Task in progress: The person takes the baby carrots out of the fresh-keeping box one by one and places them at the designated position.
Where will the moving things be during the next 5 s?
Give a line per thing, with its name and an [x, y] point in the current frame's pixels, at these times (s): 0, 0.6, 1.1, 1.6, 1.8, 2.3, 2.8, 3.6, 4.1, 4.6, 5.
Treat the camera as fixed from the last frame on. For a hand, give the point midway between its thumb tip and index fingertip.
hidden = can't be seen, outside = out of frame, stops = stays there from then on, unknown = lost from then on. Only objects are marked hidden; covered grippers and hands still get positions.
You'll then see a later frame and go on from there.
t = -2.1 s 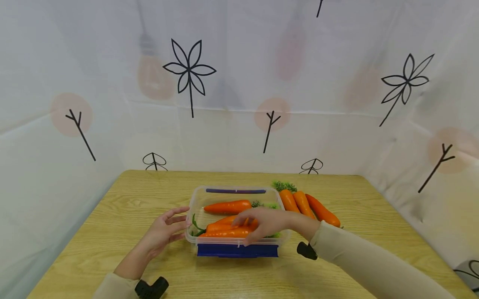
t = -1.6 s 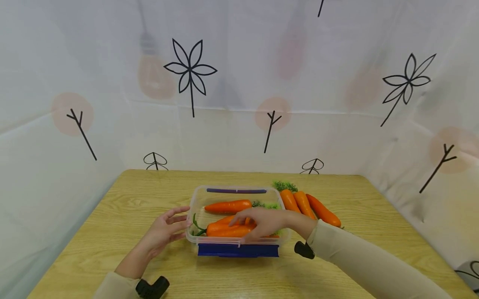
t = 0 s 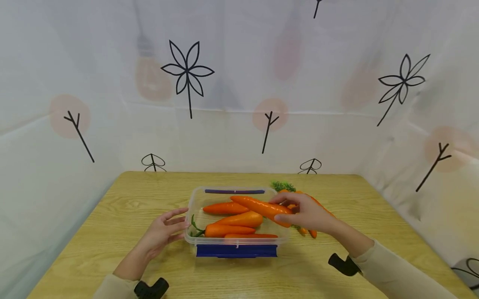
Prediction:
slender orange carrot with feathery leaves: [263, 208] [289, 207] [313, 204] [328, 202] [333, 202] [334, 205] [331, 210] stops
right hand: [279, 212] [304, 211] [327, 209] [343, 207] [346, 206] [347, 208] [342, 211] [334, 195] [318, 187] [297, 185] [278, 189]

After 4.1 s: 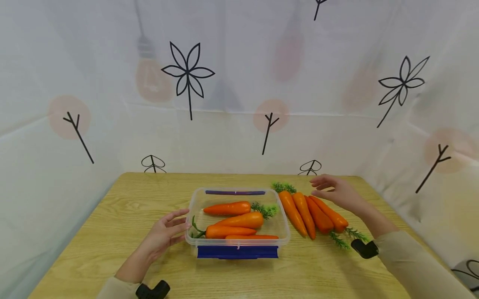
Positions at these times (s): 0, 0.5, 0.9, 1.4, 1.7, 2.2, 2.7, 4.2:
thick light orange carrot with feathery leaves: [241, 221] [241, 221] [241, 221] [241, 221] [241, 221] [241, 222] [241, 224] [244, 187]
right hand: [318, 188] [298, 186] [279, 190] [256, 197] [250, 206] [250, 220] [247, 225] [251, 193]

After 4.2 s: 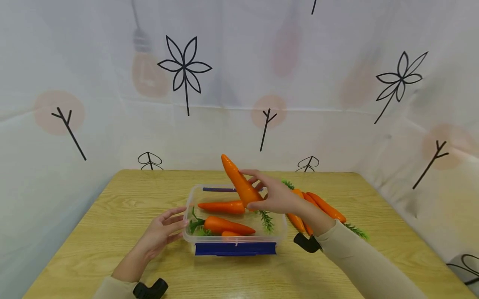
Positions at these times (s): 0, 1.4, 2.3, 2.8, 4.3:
thick light orange carrot with feathery leaves: [242, 184] [314, 186] [345, 191] [341, 199] [347, 190]
right hand: [249, 190] [324, 195] [356, 199] [353, 205] [342, 186]

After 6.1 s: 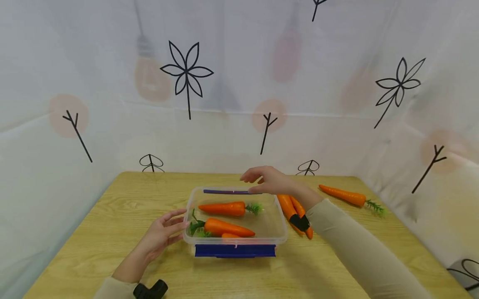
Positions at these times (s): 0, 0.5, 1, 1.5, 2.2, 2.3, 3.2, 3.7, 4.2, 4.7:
deep orange carrot with feathery leaves: [225, 208] [225, 208] [224, 213] [219, 211] [233, 196] [237, 195] [276, 198] [296, 198] [316, 199] [330, 200]
right hand: [251, 187] [239, 199] [236, 215] [234, 215] [246, 202] [250, 202] [290, 208] [310, 210] [330, 210] [346, 208]

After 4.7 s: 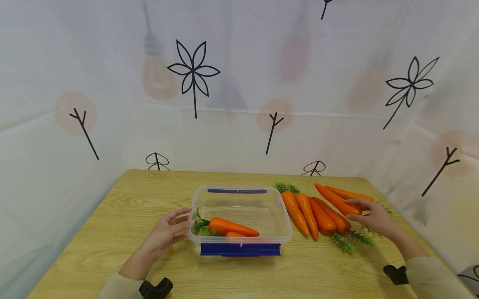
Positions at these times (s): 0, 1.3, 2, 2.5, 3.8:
deep orange carrot with feathery leaves: [337, 202] [343, 211] stops
right hand: [353, 210] [359, 213] [334, 194] [309, 189] [244, 196]

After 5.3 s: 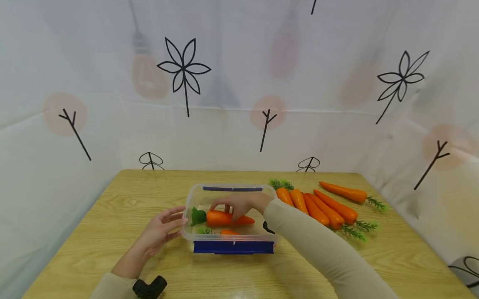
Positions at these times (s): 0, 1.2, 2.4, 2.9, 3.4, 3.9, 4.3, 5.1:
orange carrot with broad dark green leaves: [228, 219] [239, 193] [287, 202] [305, 203] [325, 203] [339, 196] stops
right hand: [228, 217] [241, 191] [290, 200] [311, 202] [333, 203] [349, 198] [354, 198] [354, 202]

